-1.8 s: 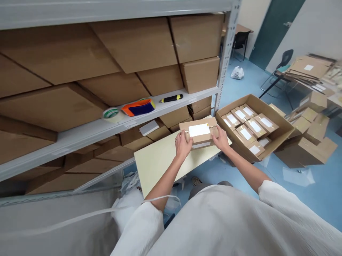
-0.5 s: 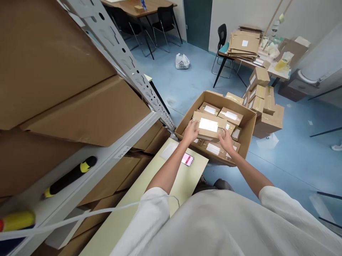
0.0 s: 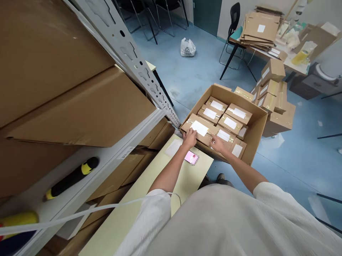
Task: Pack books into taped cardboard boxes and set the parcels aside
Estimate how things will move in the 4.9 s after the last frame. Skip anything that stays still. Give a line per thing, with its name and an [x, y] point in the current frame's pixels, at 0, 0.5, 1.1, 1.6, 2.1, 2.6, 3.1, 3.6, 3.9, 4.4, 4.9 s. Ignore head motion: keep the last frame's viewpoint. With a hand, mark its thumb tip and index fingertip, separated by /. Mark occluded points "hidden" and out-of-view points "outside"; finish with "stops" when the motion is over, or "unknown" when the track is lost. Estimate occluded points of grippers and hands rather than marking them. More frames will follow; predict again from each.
left hand: [194, 138]/[197, 131] [195, 143]/[197, 133] [197, 152]/[196, 141] [189, 183]/[184, 171] [163, 246]/[154, 232] outside outside outside outside outside outside
right hand: [210, 142]/[209, 134] [211, 144]/[210, 135] [215, 147]/[211, 141] [211, 162]/[205, 159] [181, 201]/[175, 200] outside outside outside outside outside outside

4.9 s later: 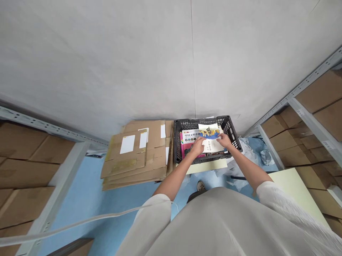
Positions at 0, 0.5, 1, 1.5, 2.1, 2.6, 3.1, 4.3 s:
white book with blue and yellow cover art: [211, 137] [228, 130] [282, 160] [295, 202] [290, 198] [289, 199] [287, 195] [288, 189]
left hand: [203, 146]/[207, 139] [218, 140]/[223, 134] [270, 165]/[278, 159] [283, 199]/[290, 198] [283, 195]/[288, 197] [277, 194]/[283, 196] [277, 188]/[283, 191] [271, 186]/[280, 189]
right hand: [218, 139]/[218, 136] [240, 135]/[238, 129] [294, 171]/[293, 165] [302, 214]/[299, 210] [285, 213]/[284, 207] [282, 209]/[289, 206] [282, 206]/[286, 203] unknown

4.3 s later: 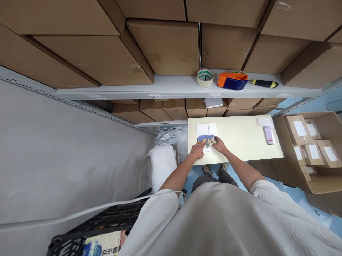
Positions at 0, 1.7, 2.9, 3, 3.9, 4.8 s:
white book with blue and yellow cover art: [207, 137] [208, 134] [209, 130] [209, 131] [203, 130] [198, 131]
left hand: [202, 153]/[206, 142] [201, 142]/[202, 136] [208, 141]/[205, 134] [205, 141]/[202, 134] [198, 151]/[200, 142] [195, 151]/[196, 142]

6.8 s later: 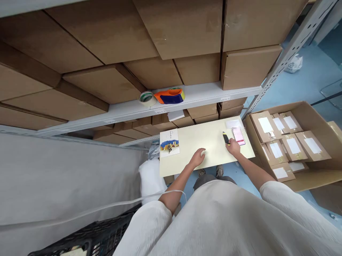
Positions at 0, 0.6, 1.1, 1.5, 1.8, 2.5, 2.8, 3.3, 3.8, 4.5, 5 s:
orange and blue tape dispenser: [169, 95] [169, 95] [169, 95] [167, 97] [170, 102] [213, 139] [216, 140] [214, 138] [213, 141] stops
left hand: [203, 154]/[206, 150] [197, 157]/[199, 152] [186, 151]/[189, 146] [178, 153]/[180, 148] [178, 153]/[181, 148] [191, 159]/[195, 155] [191, 162]/[194, 157] [188, 159]/[191, 154] [167, 181]/[167, 174] [147, 196]/[147, 190] [148, 179]/[147, 175]
right hand: [227, 144]/[229, 144] [225, 141]/[227, 140] [187, 110]/[185, 103] [172, 99]/[174, 95] [176, 107]/[176, 103] [213, 145]/[215, 144] [216, 147]/[216, 145] [210, 140]/[211, 138] [177, 155]/[177, 154] [145, 171]/[146, 171] [144, 162]/[145, 163]

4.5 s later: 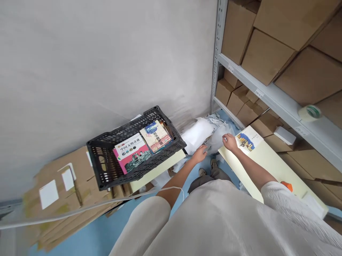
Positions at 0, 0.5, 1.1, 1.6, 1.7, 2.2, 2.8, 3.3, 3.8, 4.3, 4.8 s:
translucent white foam sheet: [197, 135] [197, 135] [197, 135] [197, 135] [193, 134] [193, 135] [194, 131] [201, 124] [218, 127] [244, 143] [247, 149]
left hand: [207, 152]/[209, 147] [211, 140]/[211, 136] [209, 138]/[209, 135] [208, 141]/[207, 138] [208, 141]/[206, 139] [207, 141]/[206, 139] [207, 138]/[206, 135] [210, 129]/[208, 122] [223, 142]/[231, 133] [239, 163]/[249, 159] [240, 171]/[246, 170]
right hand: [224, 138]/[222, 138] [219, 128]/[217, 128] [213, 129]/[213, 129] [209, 132]/[208, 130] [209, 131]/[208, 130] [208, 131]/[208, 129] [209, 124]/[207, 124] [220, 116]/[218, 112] [250, 142]/[251, 138] [261, 175]/[263, 170] [255, 173]/[257, 168]

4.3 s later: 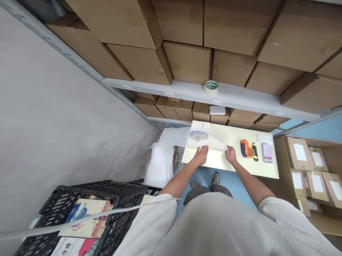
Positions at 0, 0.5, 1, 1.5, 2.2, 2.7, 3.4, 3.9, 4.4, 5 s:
white book with blue and yellow cover art: [199, 134] [199, 134] [199, 134] [199, 134] [199, 134] [199, 133] [197, 131] [207, 128] [214, 150] [213, 150]
translucent white foam sheet: [197, 139] [202, 141] [204, 143] [200, 144] [199, 145] [199, 145] [200, 147] [204, 149] [207, 150] [207, 150]
left hand: [205, 157]/[210, 146] [210, 162]/[215, 156] [200, 162]/[204, 152] [197, 158]/[201, 151] [195, 155]/[198, 148] [193, 156]/[198, 146] [193, 156]/[198, 146] [195, 154]/[197, 145] [206, 155]/[207, 147] [210, 165]/[213, 150]
right hand: [226, 150]/[226, 145] [222, 153]/[222, 147] [220, 159]/[220, 152] [211, 159]/[211, 151] [211, 157]/[210, 153] [205, 135]/[206, 134] [204, 131]/[205, 131] [215, 129]/[216, 128] [221, 150]/[221, 149] [229, 155]/[233, 154]

